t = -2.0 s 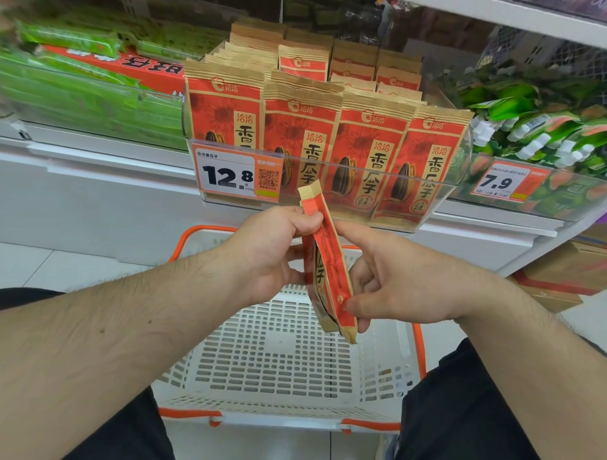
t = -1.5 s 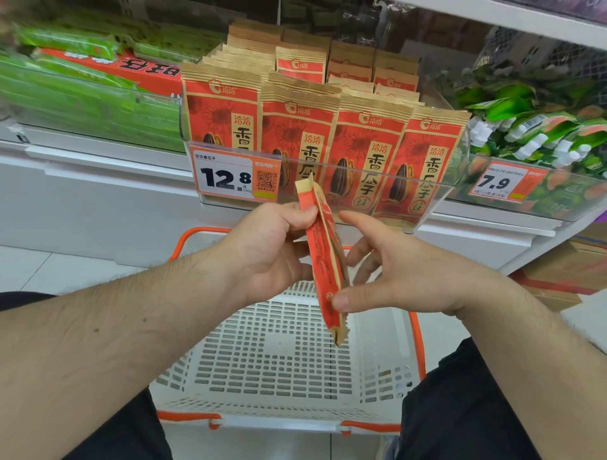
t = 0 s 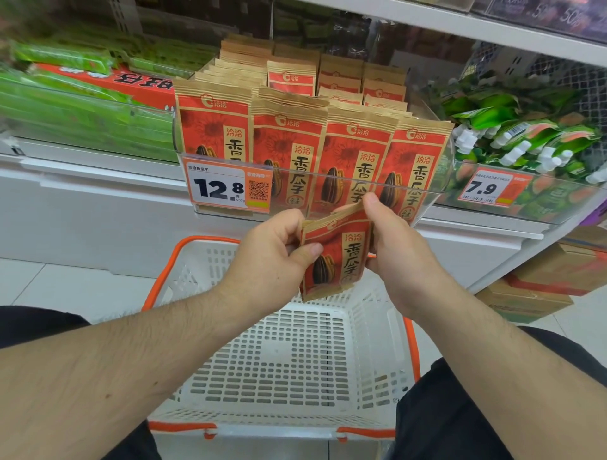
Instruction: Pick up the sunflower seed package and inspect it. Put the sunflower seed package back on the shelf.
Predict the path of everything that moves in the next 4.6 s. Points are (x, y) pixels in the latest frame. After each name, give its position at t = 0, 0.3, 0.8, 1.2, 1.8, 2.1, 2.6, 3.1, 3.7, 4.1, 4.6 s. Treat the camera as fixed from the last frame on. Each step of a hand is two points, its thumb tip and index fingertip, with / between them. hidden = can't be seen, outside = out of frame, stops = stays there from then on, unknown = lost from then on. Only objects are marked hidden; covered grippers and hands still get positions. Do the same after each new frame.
red and tan sunflower seed packet: (336, 252) (321, 286) (294, 275) (292, 283) (327, 220) (391, 115) (339, 35) (295, 89) (288, 83) hidden hidden
red and tan sunflower seed packet: (291, 81) (291, 81) (291, 81) (291, 81) (291, 81) hidden hidden hidden hidden hidden (297, 67)
left hand: (316, 247)/(320, 245) (287, 255)/(300, 252) (259, 271)/(276, 266) (259, 272)/(275, 270) (323, 181)/(327, 172) (342, 50)/(336, 46) (319, 86)/(299, 117) (318, 84)/(299, 115) (316, 81)/(304, 107) (314, 82)/(303, 97) (313, 71)/(302, 97)
right hand: (360, 195)/(328, 219) (312, 251)/(318, 221) (304, 317)/(294, 261) (318, 304)/(296, 266) (344, 212)/(342, 216) (412, 131)/(410, 127) (351, 44)/(347, 37) (315, 70)/(304, 70) (297, 84)/(305, 80) (294, 90)/(305, 66) (310, 43)/(315, 48)

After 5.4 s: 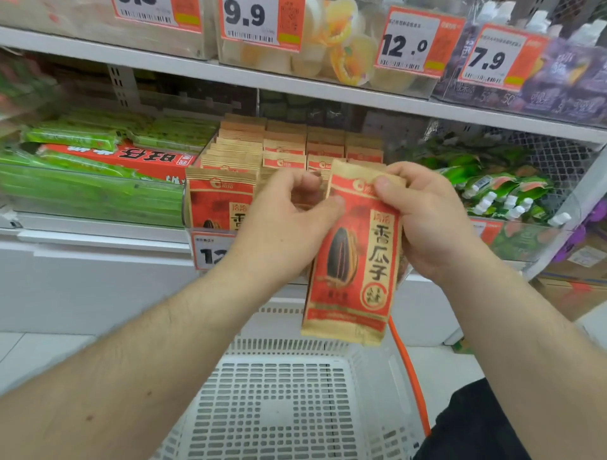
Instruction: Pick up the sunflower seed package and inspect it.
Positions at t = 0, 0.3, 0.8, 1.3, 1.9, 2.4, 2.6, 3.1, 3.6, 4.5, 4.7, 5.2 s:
red and tan sunflower seed packet: (354, 252) (351, 309) (340, 319) (337, 318) (328, 314) (329, 316) (329, 320) (330, 334) (339, 347) (338, 340) (339, 339) (334, 343)
left hand: (345, 196)/(331, 190) (333, 251)/(344, 257) (319, 260)/(335, 266) (314, 257)/(326, 261) (300, 256)/(315, 258) (299, 258)/(315, 263) (307, 265)/(314, 271) (338, 278)/(331, 288) (342, 295)/(347, 292) (323, 280)/(331, 292) (323, 278)/(331, 292) (317, 276)/(336, 280)
right hand: (371, 182)/(373, 187) (355, 235)/(354, 243) (346, 272)/(348, 297) (345, 290)/(350, 313) (349, 324)/(338, 313) (351, 344)/(337, 310) (355, 357)/(338, 309) (331, 376)/(327, 322) (348, 276)/(347, 304) (345, 352)/(312, 296) (355, 376)/(303, 294) (345, 387)/(316, 279)

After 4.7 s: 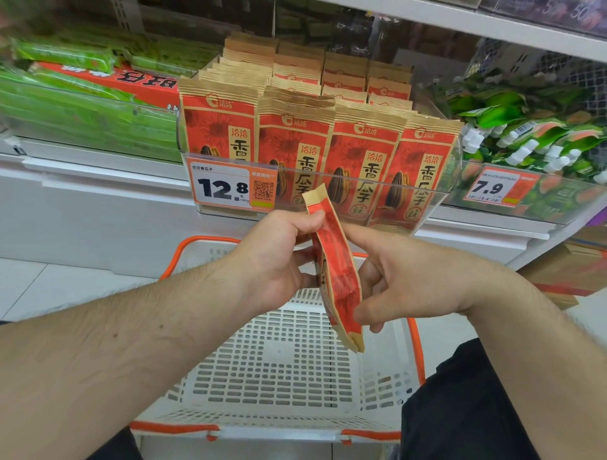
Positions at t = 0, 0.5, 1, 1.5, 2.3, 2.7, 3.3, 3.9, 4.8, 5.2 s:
red and tan sunflower seed packet: (336, 269) (329, 271) (339, 267) (343, 264) (333, 255) (331, 252) (329, 259) (332, 275) (348, 278) (346, 280)
left hand: (328, 217)/(335, 230) (321, 214)/(341, 219) (323, 211)/(339, 217) (318, 213)/(327, 224) (301, 211)/(311, 213) (297, 209)/(307, 209) (303, 220)/(296, 218) (343, 215)/(326, 226) (350, 227)/(348, 230) (343, 231)/(352, 228)
right hand: (352, 315)/(304, 230) (340, 323)/(318, 213) (321, 313)/(356, 185) (359, 204)/(361, 214) (342, 247)/(348, 261) (343, 266)/(334, 257) (356, 310)/(327, 252) (339, 240)/(339, 280) (352, 212)/(357, 240) (350, 257)/(349, 246)

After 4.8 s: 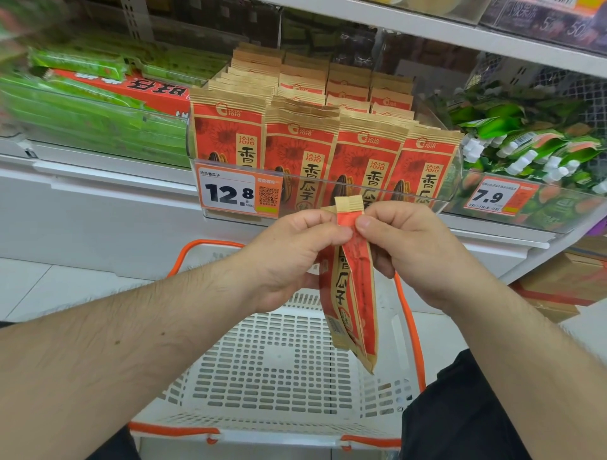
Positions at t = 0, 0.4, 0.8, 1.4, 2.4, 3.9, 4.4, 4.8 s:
red and tan sunflower seed packet: (350, 283) (348, 284) (344, 275) (341, 267) (348, 271) (329, 275) (334, 304) (367, 215)
left hand: (353, 233)/(351, 235) (346, 236)/(354, 234) (337, 228)/(350, 225) (328, 220)/(340, 219) (354, 280)/(348, 283) (293, 261)/(317, 265) (310, 277)/(326, 281) (335, 208)/(326, 217)
right hand: (355, 218)/(359, 246) (352, 262)/(351, 252) (354, 296)/(335, 249) (363, 328)/(312, 244) (353, 236)/(339, 250) (342, 295)/(334, 253) (342, 273)/(350, 267) (385, 210)/(386, 210)

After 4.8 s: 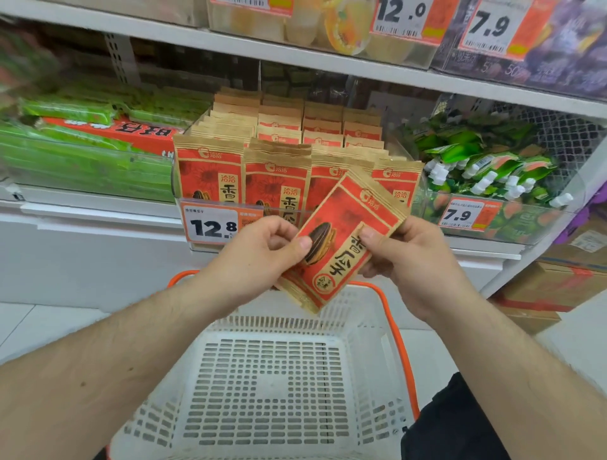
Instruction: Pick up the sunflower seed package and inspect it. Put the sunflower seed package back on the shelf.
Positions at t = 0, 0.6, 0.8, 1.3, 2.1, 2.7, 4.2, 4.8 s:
red and tan sunflower seed packet: (341, 241) (356, 79) (340, 88) (282, 134) hidden hidden hidden hidden
red and tan sunflower seed packet: hidden hidden hidden hidden hidden (280, 126) (336, 287) (327, 277)
left hand: (312, 236)/(304, 244) (294, 76)/(293, 85) (273, 128)/(266, 159) (276, 123)/(271, 150) (275, 123)/(270, 149) (276, 117)/(271, 142) (326, 234)/(330, 240) (313, 227)/(314, 230)
right hand: (358, 235)/(359, 235) (384, 99)/(381, 95) (359, 87)/(362, 87) (290, 145)/(291, 143) (263, 98)/(281, 140) (280, 105)/(287, 110) (363, 221)/(348, 250) (345, 251)/(341, 276)

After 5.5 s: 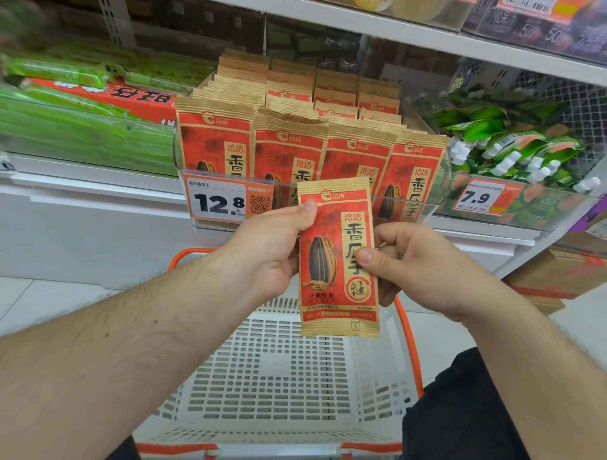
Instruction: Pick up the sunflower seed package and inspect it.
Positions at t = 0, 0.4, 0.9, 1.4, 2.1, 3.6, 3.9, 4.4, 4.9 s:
red and tan sunflower seed packet: (338, 257) (338, 255) (340, 255) (340, 273) (344, 302) (340, 283) (356, 274) (359, 276) (353, 271)
left hand: (318, 203)/(327, 209) (316, 204)/(326, 211) (319, 208)/(327, 218) (359, 221)/(329, 231) (360, 254)/(355, 248) (338, 232)/(352, 240) (334, 219)/(362, 228) (342, 235)/(343, 238) (333, 227)/(329, 236)
right hand: (354, 252)/(348, 259) (354, 279)/(343, 247) (354, 305)/(340, 241) (336, 325)/(319, 254) (358, 240)/(346, 262) (341, 322)/(341, 226) (330, 308)/(358, 200) (370, 220)/(363, 222) (364, 232)/(357, 240)

